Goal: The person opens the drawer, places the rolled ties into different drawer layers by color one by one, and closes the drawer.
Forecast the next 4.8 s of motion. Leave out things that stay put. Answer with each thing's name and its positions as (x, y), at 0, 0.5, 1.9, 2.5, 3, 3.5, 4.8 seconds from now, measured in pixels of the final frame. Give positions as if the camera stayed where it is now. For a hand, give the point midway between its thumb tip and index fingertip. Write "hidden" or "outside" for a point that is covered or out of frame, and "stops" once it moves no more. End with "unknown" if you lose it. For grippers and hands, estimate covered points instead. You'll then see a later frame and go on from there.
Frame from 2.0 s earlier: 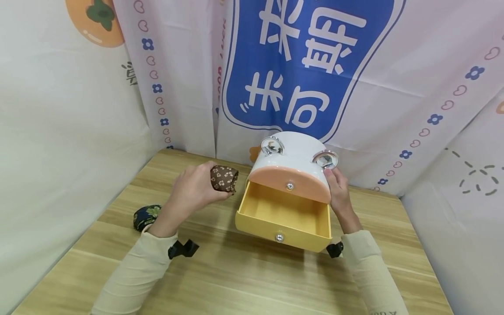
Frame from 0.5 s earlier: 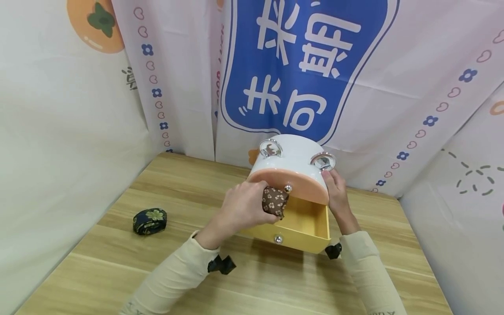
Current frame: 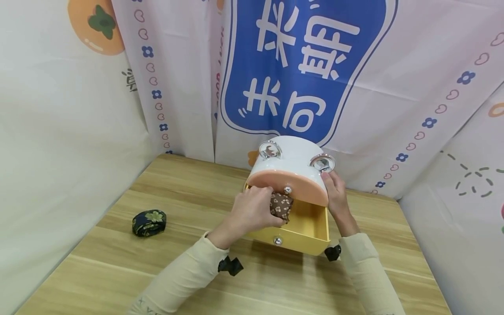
left hand: (271, 213) (276, 216) (269, 206) (266, 236) (265, 248) (267, 247) (270, 239)

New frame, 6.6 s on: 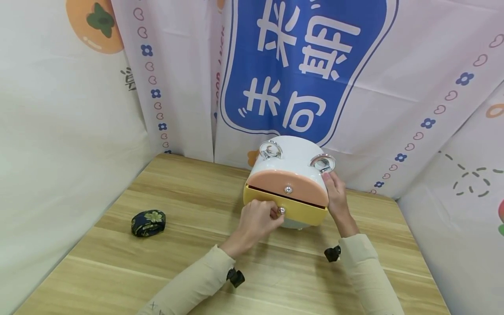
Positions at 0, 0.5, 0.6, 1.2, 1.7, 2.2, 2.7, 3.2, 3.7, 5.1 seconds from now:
gray-green drawer: (294, 225) (294, 225) (294, 225) (294, 225) (294, 225) (294, 225) (294, 225) (287, 221) (287, 221) (281, 228)
left hand: (274, 215) (274, 212) (274, 212) (271, 222) (267, 223) (269, 225) (269, 225) (268, 224) (269, 226) (267, 240)

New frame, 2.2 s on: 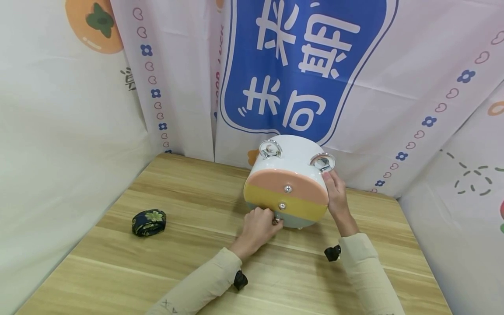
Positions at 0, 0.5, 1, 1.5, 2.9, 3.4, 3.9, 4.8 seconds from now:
gray-green drawer: (287, 220) (287, 220) (286, 220) (286, 221) (281, 227) (280, 230) stops
left hand: (269, 224) (269, 224) (268, 224) (269, 225) (267, 239) (266, 246) (265, 252) (257, 260)

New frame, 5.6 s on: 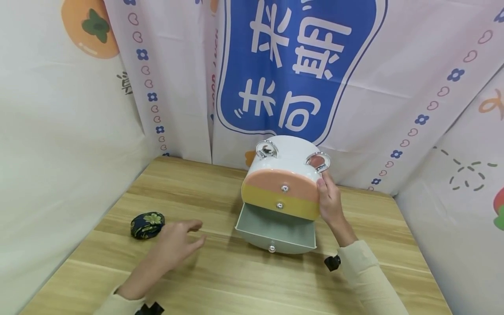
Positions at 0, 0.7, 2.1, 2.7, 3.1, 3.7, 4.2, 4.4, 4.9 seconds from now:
navy floral rolled tie: (147, 225) (147, 225) (149, 224) (151, 222) (161, 215) (189, 208) (214, 202) (224, 201) (246, 207)
left hand: (198, 231) (148, 219) (143, 224) (145, 222) (156, 215) (184, 206) (208, 201) (218, 200) (239, 205)

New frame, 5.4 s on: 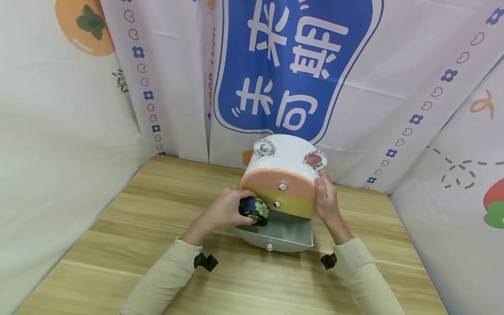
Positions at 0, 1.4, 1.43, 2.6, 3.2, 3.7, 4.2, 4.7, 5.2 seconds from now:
navy floral rolled tie: (254, 211) (270, 222) (270, 222) (269, 223) stops
left hand: (249, 210) (265, 222) (265, 223) (265, 227) (261, 222) (258, 240) (259, 255) (257, 259) (259, 255)

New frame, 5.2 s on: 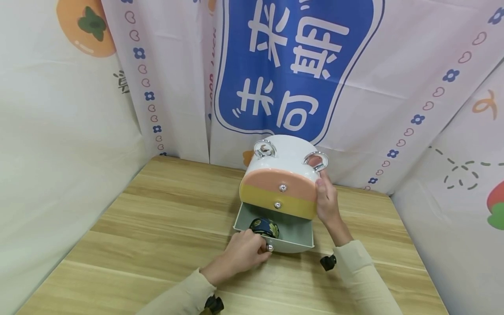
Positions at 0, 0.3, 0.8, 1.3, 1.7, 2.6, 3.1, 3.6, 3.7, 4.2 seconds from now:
gray-green drawer: (278, 238) (278, 237) (277, 236) (278, 233) (278, 231) (278, 227) (279, 224) (279, 222) stops
left hand: (260, 256) (260, 255) (259, 252) (258, 248) (261, 244) (261, 238) (263, 233) (264, 229) stops

